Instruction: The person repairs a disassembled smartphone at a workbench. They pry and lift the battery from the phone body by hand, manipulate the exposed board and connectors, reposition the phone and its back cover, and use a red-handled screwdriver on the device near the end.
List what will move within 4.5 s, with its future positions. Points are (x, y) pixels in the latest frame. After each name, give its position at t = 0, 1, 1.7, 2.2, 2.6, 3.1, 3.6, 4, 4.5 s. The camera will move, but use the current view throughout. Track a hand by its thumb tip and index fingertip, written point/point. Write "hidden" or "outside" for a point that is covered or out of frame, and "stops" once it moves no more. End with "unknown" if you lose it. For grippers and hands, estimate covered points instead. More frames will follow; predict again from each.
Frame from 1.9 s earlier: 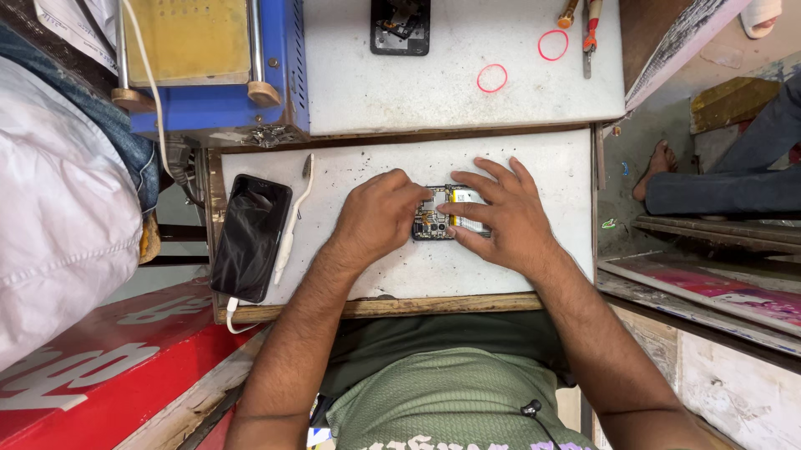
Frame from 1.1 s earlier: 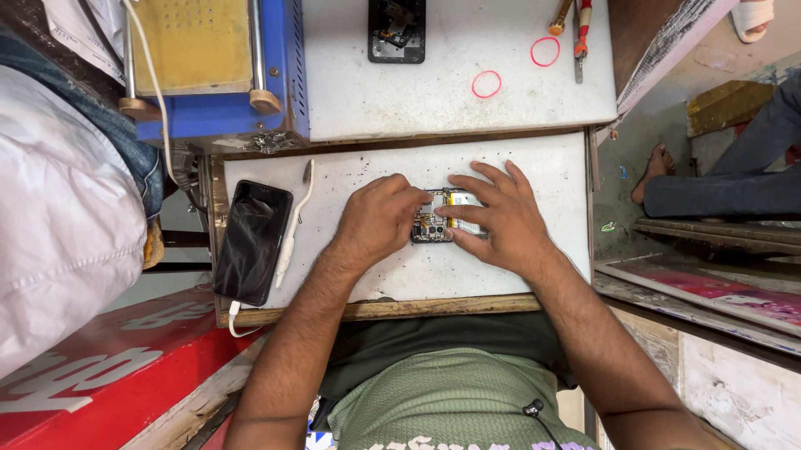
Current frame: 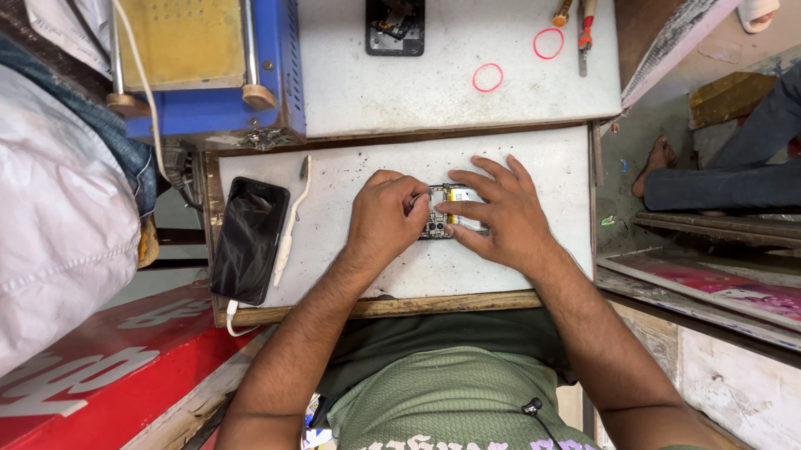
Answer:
small metal razor blade: (417, 199) (415, 198) (415, 197) (413, 197) (413, 197) (413, 197) (413, 178) (399, 170) (388, 160)
left hand: (424, 199)/(424, 192) (422, 199)/(423, 190) (424, 197)/(425, 191) (423, 195)/(423, 187) (422, 197)/(423, 188) (423, 196)/(424, 189) (414, 183)/(415, 167) (403, 170)/(402, 158) (392, 161)/(392, 150)
right hand: (449, 233)/(442, 211) (449, 233)/(441, 211) (450, 232)/(441, 209) (450, 231)/(441, 209) (449, 231)/(441, 208) (449, 232)/(441, 208) (449, 238)/(442, 206) (448, 247)/(430, 191) (460, 198)/(468, 182)

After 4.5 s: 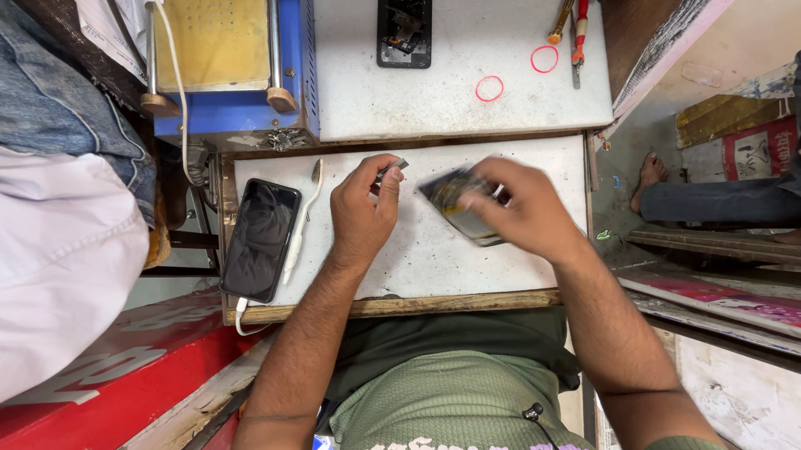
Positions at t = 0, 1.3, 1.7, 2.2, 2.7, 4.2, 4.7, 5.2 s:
opened smartphone with exposed battery and board: (468, 207) (445, 197) stops
left hand: (397, 170)/(397, 160) (398, 175)/(388, 181) (446, 188)/(453, 164) (456, 191)/(461, 175) (461, 190)/(469, 175) stops
right hand: (462, 204)/(470, 190) (470, 190)/(467, 182) stops

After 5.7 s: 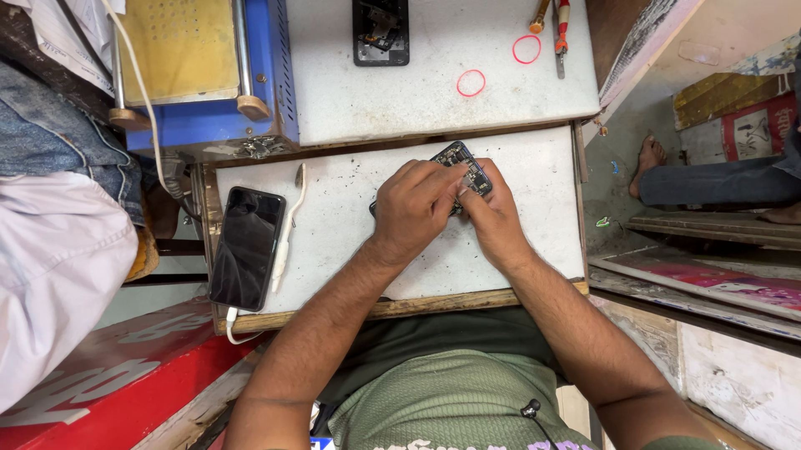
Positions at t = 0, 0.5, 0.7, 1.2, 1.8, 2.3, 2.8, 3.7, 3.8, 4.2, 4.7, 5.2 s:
opened smartphone with exposed battery and board: (433, 191) (433, 191) (432, 193) (431, 193) (432, 191) (431, 192) (436, 178) (436, 176) (436, 176) (436, 176) (439, 180) (436, 233)
left hand: (460, 181)/(462, 166) (459, 179)/(464, 163) (452, 186)/(457, 169) (454, 186)/(458, 168) (454, 185)/(459, 167) (448, 182)/(453, 168) (436, 180)/(438, 168) (446, 175)/(445, 167) (449, 179)/(444, 171) (450, 182)/(445, 175) (442, 182)/(445, 163) (428, 197)/(438, 183)
right hand: (461, 186)/(456, 177) (461, 186)/(456, 176) (459, 188)/(455, 177) (459, 189)/(454, 177) (458, 187)/(455, 177) (459, 192)/(455, 178) (471, 182)/(471, 163) (475, 179)/(465, 161) (475, 179)/(465, 162) (475, 180)/(464, 165) (480, 184)/(478, 152) (452, 197)/(447, 173)

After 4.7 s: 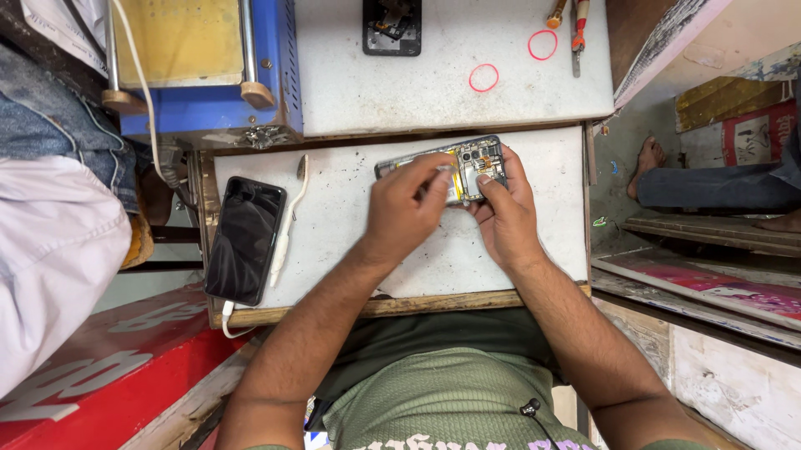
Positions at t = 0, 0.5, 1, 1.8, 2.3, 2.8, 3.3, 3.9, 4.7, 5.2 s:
opened smartphone with exposed battery and board: (442, 175) (437, 229) (440, 228) (446, 226) (444, 226) (443, 227) (448, 226) (444, 224) (466, 162) (442, 158)
left hand: (446, 177)/(450, 159) (431, 193)/(442, 179) (434, 205)/(441, 195) (438, 211)/(448, 201) (441, 209)/(455, 195) (437, 208)/(453, 196) (445, 216)/(453, 205) (443, 208)/(456, 198) (408, 162)/(405, 162) (400, 159)/(403, 159)
right hand: (484, 181)/(483, 148) (455, 194)/(450, 169) (462, 183)/(449, 170) (458, 198)/(455, 166) (463, 195)/(454, 166) (463, 199)/(455, 168) (465, 202)/(456, 166) (464, 196)/(454, 165) (493, 171)/(510, 134) (467, 187)/(460, 166)

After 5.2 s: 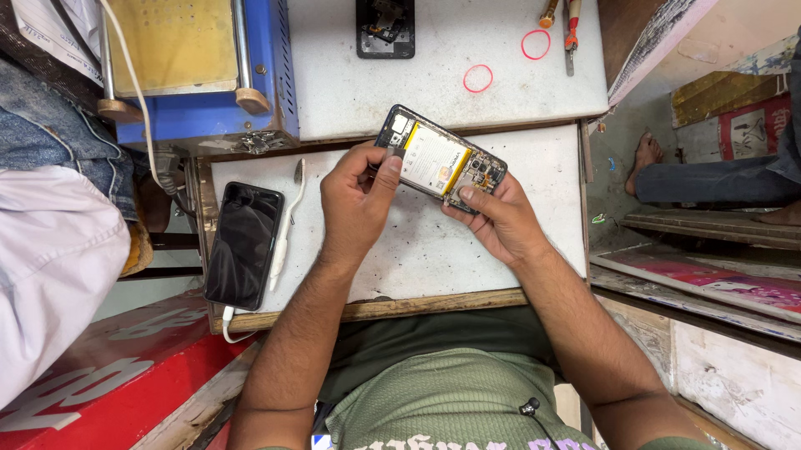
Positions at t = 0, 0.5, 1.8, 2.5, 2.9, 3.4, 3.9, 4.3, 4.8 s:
opened smartphone with exposed battery and board: (439, 159) (448, 138) (432, 160) (435, 161) (432, 165) (451, 174) (445, 189) (443, 190) (452, 196)
small metal razor blade: hidden hidden hidden hidden hidden (378, 139) (358, 116) stops
left hand: (397, 161)/(400, 160) (431, 180)/(439, 161) (436, 192)/(440, 176) (442, 189)/(444, 174) (442, 190)/(447, 177) (379, 144)/(371, 125) (417, 198)/(416, 172) (424, 210)/(414, 200) (432, 218)/(427, 205)
right hand: (464, 187)/(458, 166) (472, 177)/(459, 156) (460, 191)/(447, 173) (464, 190)/(452, 172) (460, 191)/(450, 169) (476, 175)/(480, 158) (468, 174)/(466, 163) (468, 176)/(463, 147) (461, 186)/(466, 161)

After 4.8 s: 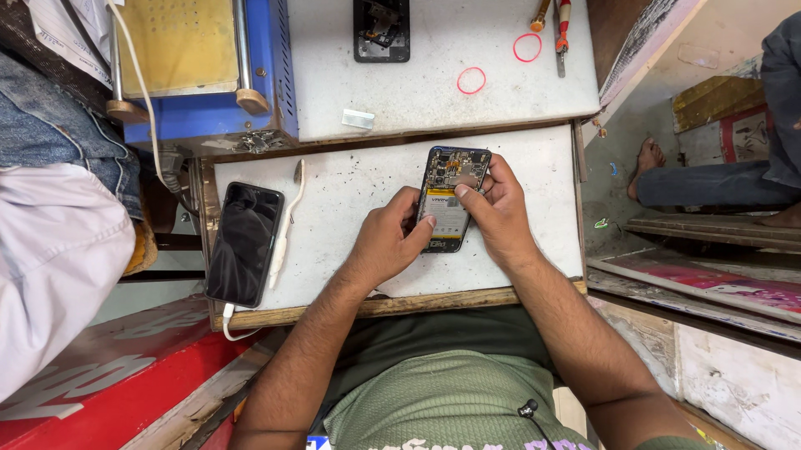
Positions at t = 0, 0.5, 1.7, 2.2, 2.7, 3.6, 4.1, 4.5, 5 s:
left hand: (431, 220)/(426, 208) (437, 187)/(432, 174) (433, 195)/(435, 179) (367, 129)/(356, 108) (416, 195)/(436, 180) (424, 199)/(445, 188) (425, 200)/(443, 188) stops
right hand: (459, 188)/(464, 164) (459, 190)/(451, 161) (452, 199)/(458, 168) stops

